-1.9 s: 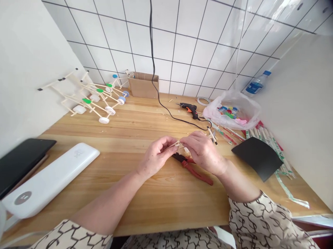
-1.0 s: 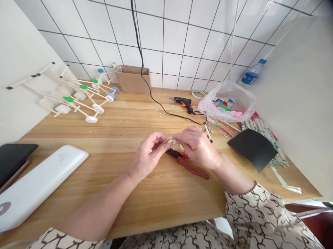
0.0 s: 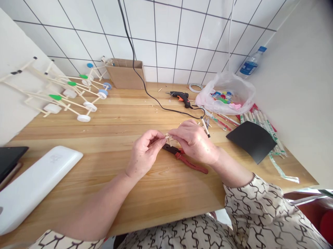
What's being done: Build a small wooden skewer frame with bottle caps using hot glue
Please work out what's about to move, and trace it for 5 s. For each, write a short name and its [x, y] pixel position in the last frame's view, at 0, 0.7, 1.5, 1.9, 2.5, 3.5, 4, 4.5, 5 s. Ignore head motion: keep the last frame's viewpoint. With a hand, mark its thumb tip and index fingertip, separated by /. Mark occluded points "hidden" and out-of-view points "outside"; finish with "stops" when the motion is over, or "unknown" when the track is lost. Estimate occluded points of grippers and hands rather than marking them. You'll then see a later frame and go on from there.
right hand: [174, 135]/[170, 140] [173, 136]/[167, 138] [169, 139]/[166, 137] [170, 138]/[168, 138] [169, 137]/[168, 139] [172, 138]/[167, 140] [171, 136]/[166, 136] [168, 138]/[161, 136] [168, 141]/[159, 137]

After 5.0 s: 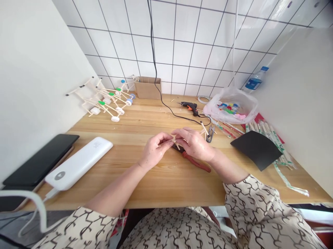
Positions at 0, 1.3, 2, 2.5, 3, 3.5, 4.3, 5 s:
T-shaped wooden skewer frame: [178, 139] [173, 130] [173, 131] [172, 131] [173, 131] [172, 131] [172, 131] [180, 128]
left hand: [176, 142]/[173, 141] [170, 134]/[169, 132] stops
right hand: [177, 139]/[171, 136] [171, 132]/[168, 131] [170, 131]/[168, 132] [170, 130]/[167, 132] [169, 131]/[167, 131] [170, 130]/[167, 132] [170, 131]/[167, 132] [187, 113]/[182, 108]

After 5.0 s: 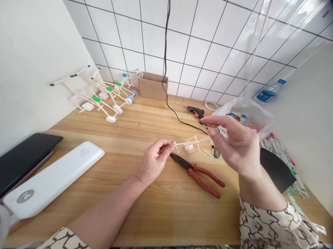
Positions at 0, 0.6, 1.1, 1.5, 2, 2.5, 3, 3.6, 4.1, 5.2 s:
black and orange hot glue gun: [198, 111] [198, 112] [201, 104] [239, 101] [219, 144] [210, 150] stops
T-shaped wooden skewer frame: [189, 142] [190, 144] [191, 143] [191, 144] [183, 145] [178, 146] stops
right hand: [207, 133]/[201, 124] [201, 117]/[201, 116] [200, 113]/[200, 112] [234, 110]/[238, 118] [223, 159]/[221, 158] [213, 163]/[210, 159] [209, 164]/[205, 154] [208, 162]/[205, 154] [212, 163]/[206, 155] [211, 163]/[204, 150]

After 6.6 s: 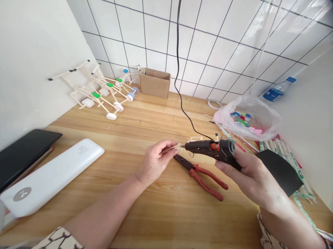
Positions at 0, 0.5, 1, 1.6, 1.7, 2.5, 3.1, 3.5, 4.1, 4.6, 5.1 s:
black and orange hot glue gun: [214, 149] [215, 148] [215, 148] [215, 146] [215, 146] [216, 155] [213, 157] [212, 158] [214, 155] [214, 151] [215, 150]
right hand: [216, 163]/[208, 150] [218, 162]/[210, 150] [217, 162]/[211, 155] [216, 159]/[208, 145] [216, 158]/[208, 145] [219, 169]/[214, 162] [217, 171]/[211, 162] [217, 172]/[213, 165] [218, 169]/[211, 158] [218, 166]/[213, 158] [218, 164]/[211, 153]

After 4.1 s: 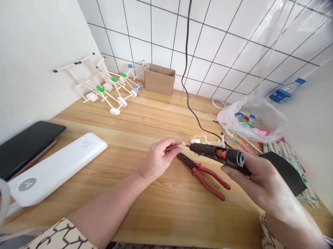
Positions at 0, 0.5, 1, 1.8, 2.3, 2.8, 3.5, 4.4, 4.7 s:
black and orange hot glue gun: [220, 154] [219, 150] [220, 150] [220, 153] [219, 153] [220, 152] [229, 147] [209, 109] [201, 110]
T-shaped wooden skewer frame: [186, 145] [185, 145] [185, 145] [186, 145] [186, 145] [186, 146] [189, 144] [200, 145] [200, 144]
right hand: [223, 169]/[216, 157] [223, 166]/[218, 157] [223, 164]/[215, 152] [224, 168]/[220, 161] [223, 167]/[219, 161] [223, 167]/[215, 152] [230, 161]/[221, 151] [208, 111]/[210, 115] [201, 111]/[202, 112]

